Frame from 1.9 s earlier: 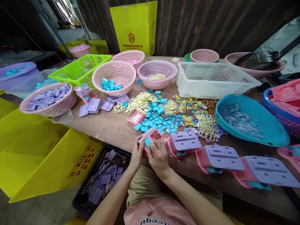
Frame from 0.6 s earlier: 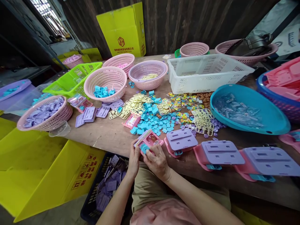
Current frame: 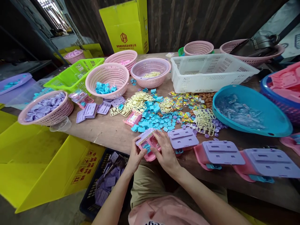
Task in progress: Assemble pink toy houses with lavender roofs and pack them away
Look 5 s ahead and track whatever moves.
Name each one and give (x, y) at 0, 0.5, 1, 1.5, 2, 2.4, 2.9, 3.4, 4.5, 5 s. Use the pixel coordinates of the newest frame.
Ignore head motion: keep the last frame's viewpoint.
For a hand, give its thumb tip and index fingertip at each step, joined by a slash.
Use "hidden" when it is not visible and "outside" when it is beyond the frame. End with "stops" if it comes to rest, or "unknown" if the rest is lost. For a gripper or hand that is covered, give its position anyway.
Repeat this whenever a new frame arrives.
pink toy house with lavender roof: (148, 143) (146, 145) (146, 146) (144, 141) stops
pink toy house with lavender roof: (182, 141) (182, 141) (182, 141) (182, 141) (183, 142) (174, 143) (172, 144) stops
pink toy house with lavender roof: (220, 156) (220, 156) (220, 156) (220, 156) (220, 156) (220, 156) (223, 157) (210, 167) (213, 164) (217, 160)
left hand: (145, 149)/(141, 138) (148, 157)/(141, 142) (150, 159)/(141, 144) (143, 154)/(142, 139) (173, 151)/(178, 135) (161, 147)/(173, 143) (213, 170)/(223, 157) (208, 179)/(211, 170) (207, 169)/(207, 157) (212, 159)/(209, 149)
right hand: (152, 146)/(151, 134) (152, 151)/(150, 136) (150, 151)/(149, 139) (150, 159)/(152, 140) (208, 132)/(203, 130) (196, 139)/(188, 135) (195, 135)/(188, 136) (203, 139)/(195, 137) (251, 164)/(239, 157) (225, 173)/(225, 173)

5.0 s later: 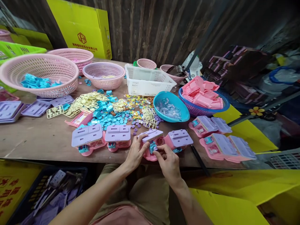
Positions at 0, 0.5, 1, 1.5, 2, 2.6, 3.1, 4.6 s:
pink toy house with lavender roof: (118, 136) (118, 136) (118, 136) (118, 136) (121, 138) (116, 147) (114, 143) (119, 141)
pink toy house with lavender roof: (152, 142) (154, 142) (154, 142) (159, 139) stops
left hand: (148, 142)/(148, 135) (150, 141)/(150, 134) (151, 141)/(151, 135) (156, 150)/(158, 138) (115, 144)/(121, 133) (117, 155)/(113, 140) (111, 148)/(109, 137) (121, 141)/(117, 134)
right hand: (154, 149)/(155, 150) (159, 149)/(158, 153) (160, 149)/(158, 151) (165, 148)/(165, 148) (136, 138)/(131, 132) (136, 142)/(135, 142) (141, 145)/(136, 147) (124, 153)/(125, 159)

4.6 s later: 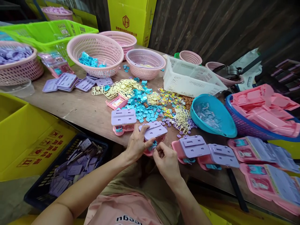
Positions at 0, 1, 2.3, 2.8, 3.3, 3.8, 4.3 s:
pink toy house with lavender roof: (124, 120) (124, 119) (124, 128) (123, 128) (123, 128) (124, 123) (113, 116)
pink toy house with lavender roof: (153, 135) (149, 132) (149, 132) (149, 132) (149, 132) (149, 132) (138, 128)
pink toy house with lavender roof: (192, 149) (192, 149) (192, 149) (192, 149) (192, 149) (188, 145) (161, 139)
left hand: (156, 136)/(150, 126) (125, 124)/(125, 110) (123, 125)/(120, 117) (124, 124)/(121, 116) (123, 124)/(121, 117) (131, 132)/(132, 117) (129, 131)/(137, 117)
right hand: (155, 149)/(156, 155) (163, 135)/(159, 135) (128, 138)/(126, 142) (128, 137)/(126, 140) (125, 137)/(121, 141) (187, 142)/(188, 131) (168, 131)/(171, 123)

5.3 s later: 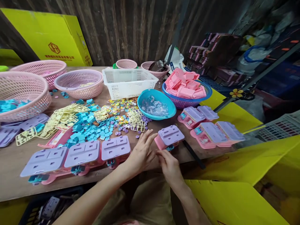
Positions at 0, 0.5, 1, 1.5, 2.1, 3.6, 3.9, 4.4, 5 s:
pink toy house with lavender roof: (83, 157) (83, 157) (83, 157) (83, 157) (83, 157) (83, 157) (83, 157) (83, 157) (123, 153)
pink toy house with lavender roof: (116, 151) (116, 151) (116, 151) (116, 151) (116, 151) (116, 151) (129, 147) (195, 112) (198, 109)
pink toy house with lavender roof: (169, 137) (165, 137) (163, 139) (163, 138) (163, 138) (216, 106) (214, 106) (219, 103) (219, 103)
left hand: (154, 150)/(158, 135) (163, 138)/(163, 127) (161, 138)/(160, 128) (162, 138)/(161, 128) (162, 138)/(161, 127) (113, 154)/(120, 138) (120, 153)/(129, 133) (126, 150)/(132, 122) (128, 161)/(135, 131)
right hand: (160, 155)/(154, 155) (178, 149)/(175, 150) (179, 149)/(178, 153) (172, 149)/(170, 151) (169, 149)/(167, 152) (215, 105)/(227, 97) (206, 108)/(218, 98) (193, 119)/(200, 105) (184, 121)/(193, 105)

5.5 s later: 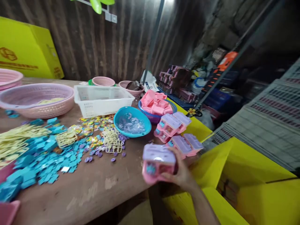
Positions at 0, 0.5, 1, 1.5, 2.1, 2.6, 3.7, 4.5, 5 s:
pink toy house with lavender roof: (7, 212) (145, 166) (191, 151) (190, 144) (184, 142) stops
pink toy house with lavender roof: (158, 162) (201, 135) (202, 135) (203, 134) stops
pink plastic house shell: hidden hidden hidden hidden (156, 101) (158, 103) (136, 124) stops
pink plastic house shell: hidden hidden hidden hidden hidden hidden (150, 97) (145, 97) (135, 98)
right hand: (164, 174)/(168, 150) (196, 139)/(211, 134) unknown

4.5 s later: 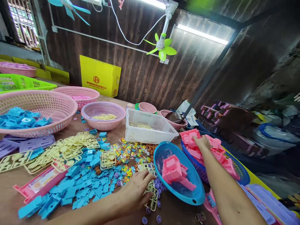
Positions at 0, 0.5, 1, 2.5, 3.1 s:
pink plastic house shell: (192, 138) (186, 140) (175, 143) outside outside
left hand: (149, 194)/(157, 183) (140, 209)/(149, 195) (129, 208)/(131, 187) outside outside

